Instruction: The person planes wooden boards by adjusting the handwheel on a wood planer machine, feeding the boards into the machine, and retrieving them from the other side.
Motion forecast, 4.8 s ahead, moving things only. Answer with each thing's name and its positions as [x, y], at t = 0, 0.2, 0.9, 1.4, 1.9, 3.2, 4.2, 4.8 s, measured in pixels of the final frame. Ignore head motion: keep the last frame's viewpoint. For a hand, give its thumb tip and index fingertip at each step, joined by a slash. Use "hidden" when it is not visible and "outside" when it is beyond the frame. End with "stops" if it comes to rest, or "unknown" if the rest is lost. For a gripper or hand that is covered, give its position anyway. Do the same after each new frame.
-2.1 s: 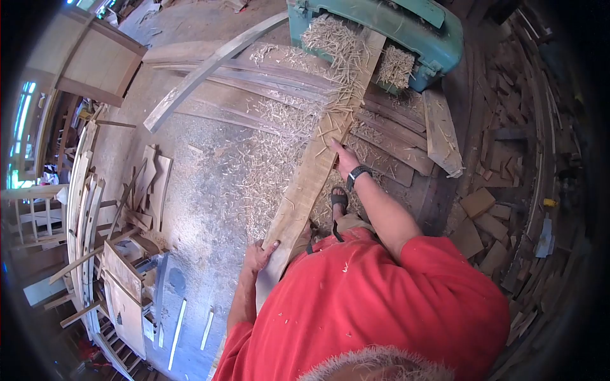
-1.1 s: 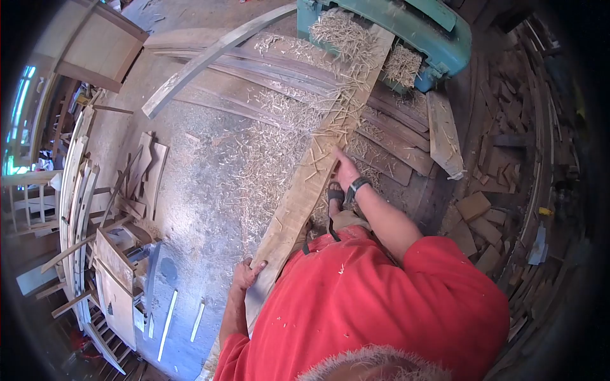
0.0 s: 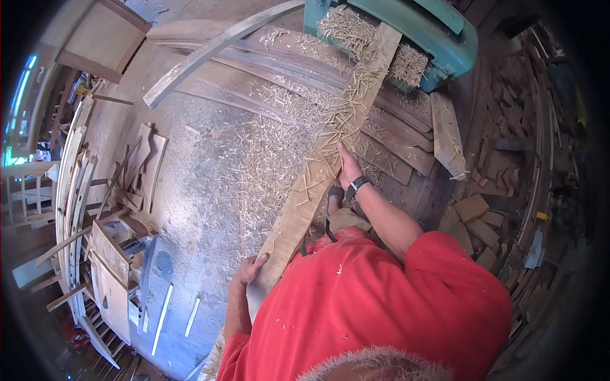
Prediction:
long wooden board: [301, 205] [300, 207] [301, 206] [302, 202] [313, 184] [327, 157] [325, 103] [321, 115]
left hand: [266, 256]/[262, 267] [268, 259]/[261, 265] [257, 274]/[251, 282] [245, 283]/[241, 292] [236, 297]/[235, 301] [246, 260]/[246, 266] [276, 162]/[280, 176] [219, 215]/[240, 230]
right hand: [340, 144]/[329, 146] [338, 150]/[326, 151] [334, 152]/[324, 153] [324, 169]/[314, 172] [317, 185]/[302, 189] [351, 142]/[329, 144] [308, 230]/[285, 216] [353, 130]/[335, 117]

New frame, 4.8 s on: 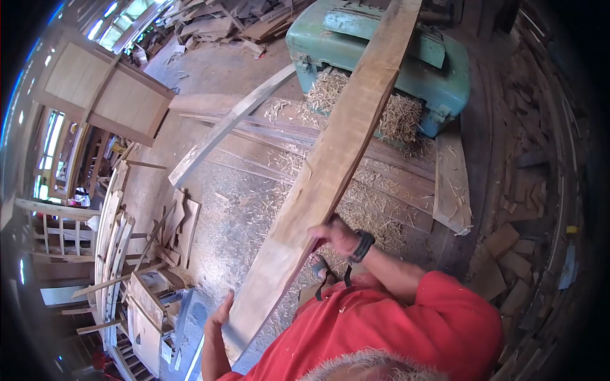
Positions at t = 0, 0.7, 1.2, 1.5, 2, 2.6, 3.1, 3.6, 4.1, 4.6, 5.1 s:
long wooden board: [315, 195] [273, 138] [248, 104] [263, 80] [288, 56] [296, 78] [253, 26] stops
left hand: [227, 288]/[248, 298] [207, 194]/[205, 201] [234, 93]/[212, 104] [224, 149]/[174, 106] [221, 139]/[239, 69] [259, 127]/[279, 72] [460, 213]/[461, 184] [494, 232]/[490, 220] [498, 221]/[493, 219] [490, 179]/[485, 176] [481, 157]/[478, 157]
right hand: [312, 230]/[304, 214] [331, 122]/[302, 128] [272, 94]/[272, 89] [317, 47]/[308, 49] [364, 21]/[348, 26] [378, 251]/[377, 250] [428, 296]/[425, 299] [468, 302]/[466, 302] [478, 288]/[474, 288] [545, 174]/[543, 175] [534, 163]/[533, 166]

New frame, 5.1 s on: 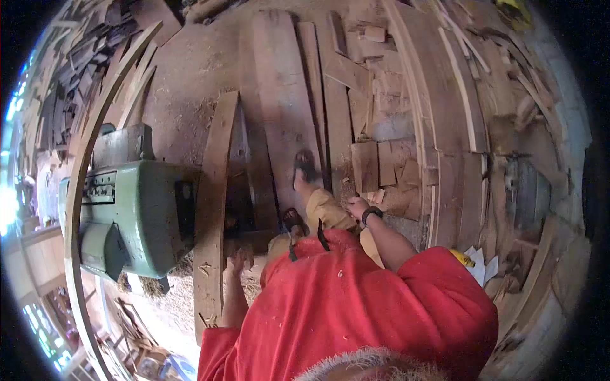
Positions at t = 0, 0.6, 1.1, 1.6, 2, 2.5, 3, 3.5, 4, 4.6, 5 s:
long wooden board: [83, 157] [83, 157] [83, 157] [83, 157] [83, 157] [83, 157] [83, 157] [120, 124] [119, 113] [162, 160] [190, 167]
left hand: [242, 249]/[242, 246] [229, 151]/[231, 156] [237, 131]/[237, 139] [211, 72]/[213, 80] [218, 79]/[223, 89] [169, 52]/[178, 56] [108, 90]/[114, 97] [110, 90]/[116, 96] [117, 78]/[126, 87] [76, 169]/[72, 188] [75, 197]/[70, 204]
right hand: [345, 204]/[347, 203] [337, 118]/[337, 119] [338, 91]/[338, 93] [314, 48]/[316, 52] [289, 13]/[290, 16] outside [163, 13]/[167, 14] [150, 30]/[158, 31] [144, 30]/[151, 32] [116, 71]/[116, 73] [113, 117]/[106, 122]

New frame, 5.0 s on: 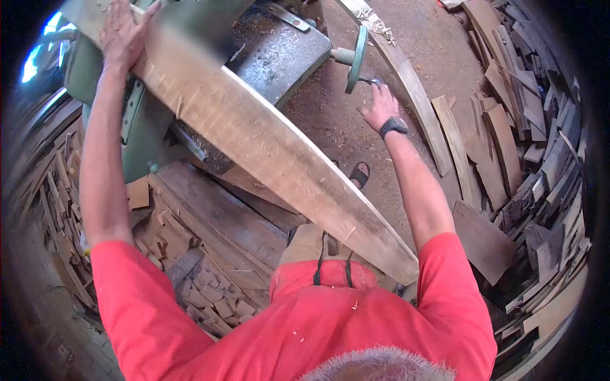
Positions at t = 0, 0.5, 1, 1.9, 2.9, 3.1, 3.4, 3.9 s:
long wooden board: [238, 129] [234, 141] [237, 141] [243, 142] [320, 136] [327, 135] [341, 150] [389, 205]
left hand: [148, 12]/outside [136, 22]/[137, 3] [142, 14]/outside [128, 17]/[120, 7] [313, 218]/[317, 188] [327, 230]/[331, 199] [349, 252]/[356, 217] [402, 290]/[406, 266]
right hand: [363, 107]/[377, 85] [343, 85]/[361, 81] [369, 25]/[376, 31] [339, 207]/[349, 184] [428, 294]/[429, 292] [439, 296]/[434, 294] [447, 297]/[439, 295] [459, 309]/[456, 304]

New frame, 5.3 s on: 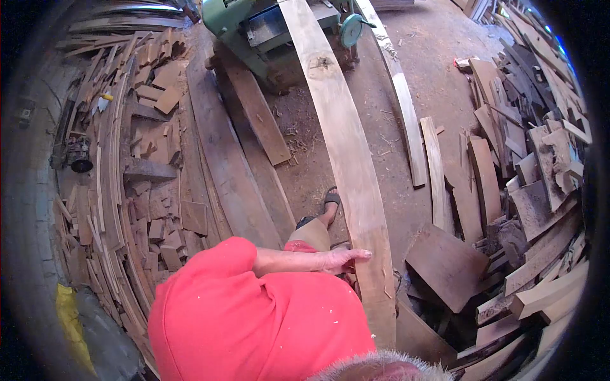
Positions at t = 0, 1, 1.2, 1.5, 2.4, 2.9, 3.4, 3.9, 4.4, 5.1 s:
long wooden board: [365, 219] [356, 199] [356, 194] [355, 185] [345, 158] [340, 144] [337, 132] [333, 119] [326, 103] [331, 109]
left hand: [369, 252]/[372, 253] [360, 216]/[360, 218] [357, 207]/[355, 210] [356, 197]/[354, 202] [343, 162]/[339, 171] [338, 146]/[335, 155] [333, 131]/[334, 143] [328, 116]/[329, 129] [332, 123]/[332, 132] [353, 175]/[352, 174]
right hand: [405, 359]/[396, 364] [412, 338]/[407, 344] [413, 333]/[406, 339] [414, 325]/[406, 334] [410, 302]/[401, 313] [408, 289]/[406, 299] [409, 277]/[400, 294] [408, 262]/[399, 281] [404, 248]/[400, 264] [410, 265]/[398, 273]

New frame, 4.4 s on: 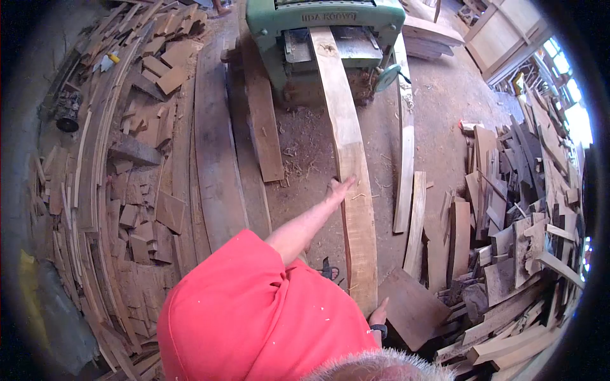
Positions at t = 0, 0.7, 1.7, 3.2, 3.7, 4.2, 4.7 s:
long wooden board: [351, 152] [352, 157] [350, 151] [349, 153] [349, 132] [352, 128] [349, 120]
left hand: [355, 177]/[349, 182] [360, 230]/[356, 225] [338, 227]/[333, 226] [270, 251]/[265, 252] [265, 219]/[262, 222] [253, 224]/[251, 227] [255, 217]/[254, 221]
right hand: [387, 297]/[378, 308] [386, 310]/[374, 315] [372, 310]/[370, 318] [374, 275]/[373, 286] [378, 262]/[376, 273] [379, 255]/[382, 254] [377, 238]/[378, 249]

